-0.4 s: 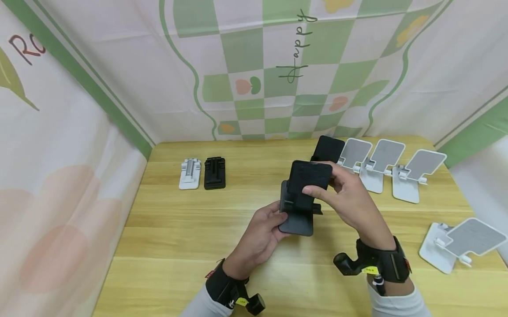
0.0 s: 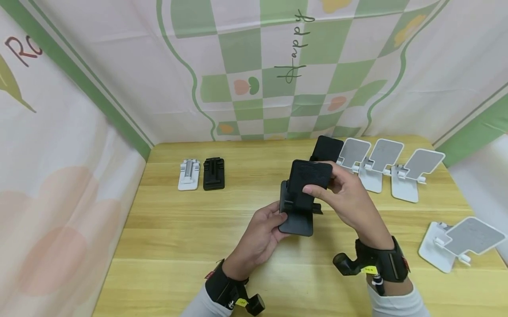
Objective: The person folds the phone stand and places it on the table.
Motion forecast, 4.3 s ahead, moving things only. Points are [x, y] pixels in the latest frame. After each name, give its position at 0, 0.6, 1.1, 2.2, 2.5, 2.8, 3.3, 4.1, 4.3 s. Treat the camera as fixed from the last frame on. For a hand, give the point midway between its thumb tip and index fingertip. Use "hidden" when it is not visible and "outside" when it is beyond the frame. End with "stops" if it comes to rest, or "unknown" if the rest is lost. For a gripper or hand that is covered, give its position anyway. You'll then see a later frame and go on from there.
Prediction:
black folding phone stand: [302, 197] [300, 197] [298, 197] [296, 195] [297, 196] [296, 197] [296, 196] [292, 199] [290, 199]

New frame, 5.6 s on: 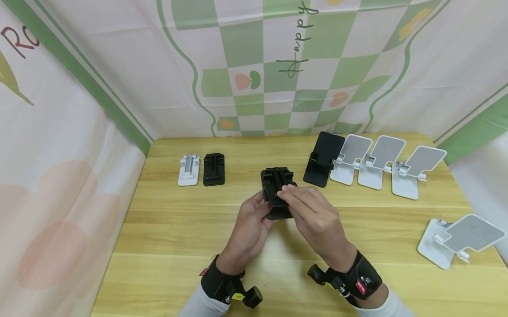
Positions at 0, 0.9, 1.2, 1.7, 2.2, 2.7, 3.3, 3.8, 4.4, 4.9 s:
black folding phone stand: [278, 192] [277, 191] [274, 191] [275, 192] [279, 198] [283, 199] [283, 199] [282, 198] [271, 196] [252, 169]
left hand: [282, 193] [278, 190] [273, 188] [274, 191] [279, 195] stops
right hand: [292, 198] [287, 202] [293, 200] [301, 189] [298, 195] [302, 194] [302, 195] [301, 196] [291, 193] [269, 167]

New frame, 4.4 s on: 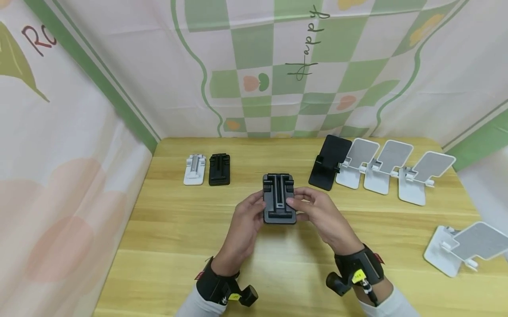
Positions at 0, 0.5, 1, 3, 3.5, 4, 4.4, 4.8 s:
black folding phone stand: [279, 198] [259, 171] [247, 167] stops
white folding phone stand: [465, 249] [465, 249] [465, 249] [465, 249] [443, 234] [423, 220] [410, 212] [381, 201]
left hand: [272, 195] [244, 184] unknown
right hand: [297, 196] [275, 169] [261, 165] [442, 190] unknown

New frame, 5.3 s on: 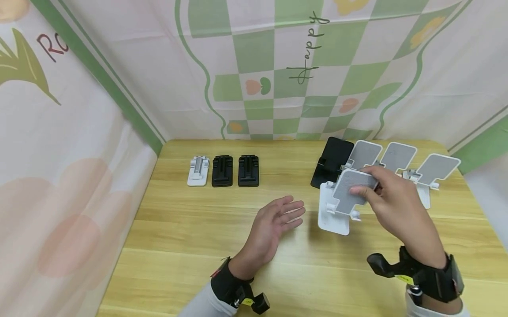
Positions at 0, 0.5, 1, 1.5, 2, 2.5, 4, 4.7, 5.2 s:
white folding phone stand: [343, 201] [313, 206] [309, 204] [307, 204] [308, 204] [309, 205] [306, 206] [304, 208] [300, 208]
left hand: [298, 201] [310, 208] [305, 206] stops
right hand: [364, 183] [329, 189] [319, 192] [318, 193] [318, 193] [319, 194] [318, 189] [315, 188] [312, 188]

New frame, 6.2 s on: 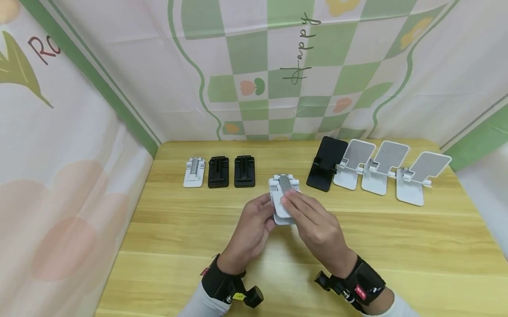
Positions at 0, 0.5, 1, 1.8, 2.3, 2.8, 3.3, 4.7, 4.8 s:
white folding phone stand: [284, 198] [279, 196] [283, 197] [284, 199] [285, 200] [284, 200] [282, 199] [267, 169] [267, 168]
left hand: [286, 196] [280, 194] [279, 193] [283, 196] [284, 197] [283, 198] [281, 197] [258, 189] [258, 189]
right hand: [298, 205] [290, 209] [300, 200] [305, 205] [303, 209] [302, 210] [300, 210] [284, 175] [285, 175]

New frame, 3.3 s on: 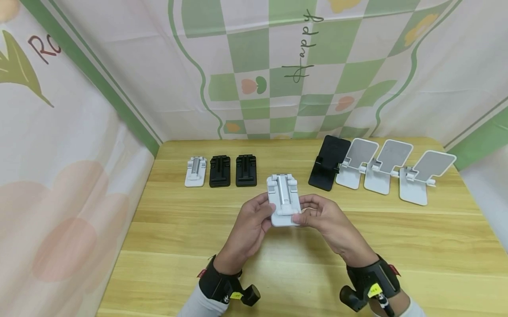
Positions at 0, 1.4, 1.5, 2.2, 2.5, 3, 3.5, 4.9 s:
white folding phone stand: [284, 200] [269, 169] stops
black folding phone stand: [328, 162] [328, 162] [328, 162] [328, 162] [328, 162] [328, 162] [325, 164] [300, 187]
left hand: [283, 197] [260, 189] [260, 189] [262, 188] [265, 188] [268, 190] [272, 191] [285, 195]
right hand: [303, 210] [286, 175] [286, 175] [284, 173] [285, 173] [329, 142] [334, 142] [311, 162]

